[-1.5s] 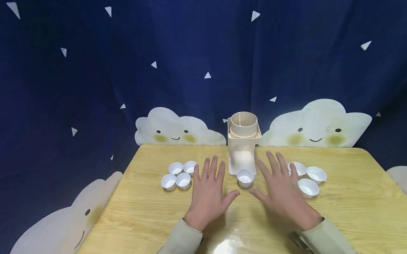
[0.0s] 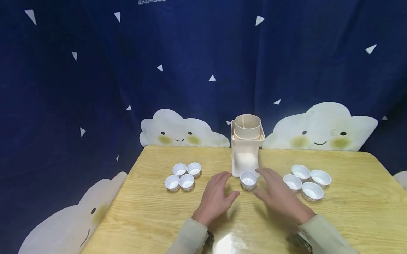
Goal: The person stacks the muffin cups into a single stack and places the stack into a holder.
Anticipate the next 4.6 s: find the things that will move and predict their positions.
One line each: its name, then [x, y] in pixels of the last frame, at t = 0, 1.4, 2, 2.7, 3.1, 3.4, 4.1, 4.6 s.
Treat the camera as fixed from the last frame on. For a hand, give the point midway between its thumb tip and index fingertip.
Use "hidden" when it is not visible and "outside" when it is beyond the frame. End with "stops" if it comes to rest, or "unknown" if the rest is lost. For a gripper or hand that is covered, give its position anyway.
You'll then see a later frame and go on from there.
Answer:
left hand: [237, 182] [235, 187] [228, 182] [206, 179] [180, 180] [176, 179] [174, 178] [176, 185]
right hand: [257, 178] [249, 178] stops

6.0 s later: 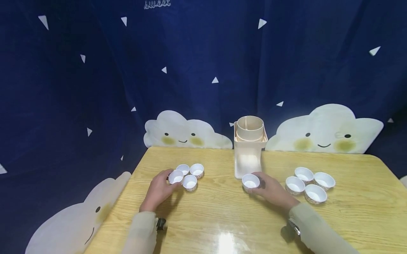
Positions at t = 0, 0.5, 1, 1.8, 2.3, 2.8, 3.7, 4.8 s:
small white muffin cup: [176, 178] [184, 176] [197, 172] [211, 172] [224, 171] [228, 174] [246, 177] [250, 179]
left hand: [179, 177] [187, 174] [200, 171] [215, 171] [226, 169] [231, 173] [249, 176] [252, 182]

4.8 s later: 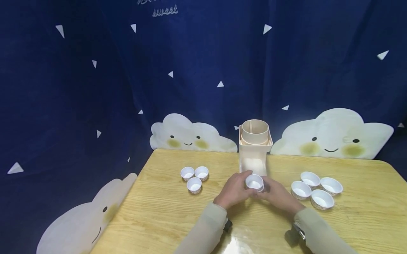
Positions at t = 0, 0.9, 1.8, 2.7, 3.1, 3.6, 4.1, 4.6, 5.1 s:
left hand: [257, 185] [257, 187] [238, 180] [207, 165] [197, 165] [188, 169] [189, 171] stops

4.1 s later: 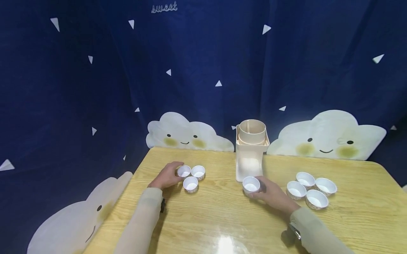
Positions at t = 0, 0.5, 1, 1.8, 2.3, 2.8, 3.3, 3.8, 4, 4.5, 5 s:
small white muffin cup: [184, 171] [184, 170] [185, 170] [183, 168] [185, 164] [194, 157] [209, 162] [224, 171] [228, 174] [238, 178] [245, 179]
left hand: [185, 170] [187, 169] [189, 171] [186, 168] [188, 164] [199, 157] [212, 161] [226, 170] [231, 173] [242, 177] [248, 178]

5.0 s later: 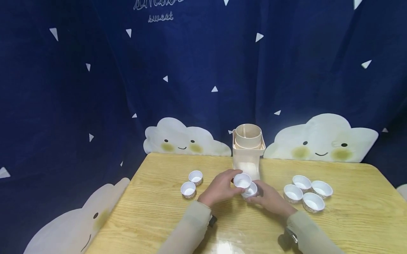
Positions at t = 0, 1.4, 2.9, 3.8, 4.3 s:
small white muffin cup: [242, 182] [247, 186] stops
left hand: [245, 181] [250, 185] [243, 184] [214, 183] [200, 181]

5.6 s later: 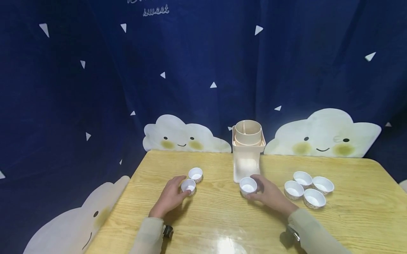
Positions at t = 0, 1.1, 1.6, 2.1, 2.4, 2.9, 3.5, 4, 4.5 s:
small white muffin cup: [188, 187] [188, 186] [187, 187] [187, 184] [186, 184] [190, 182] [200, 180] [209, 178] [220, 178]
left hand: [190, 183] [191, 188] [191, 188] [189, 183] [188, 183] [192, 181] [203, 180] [212, 177] [222, 177]

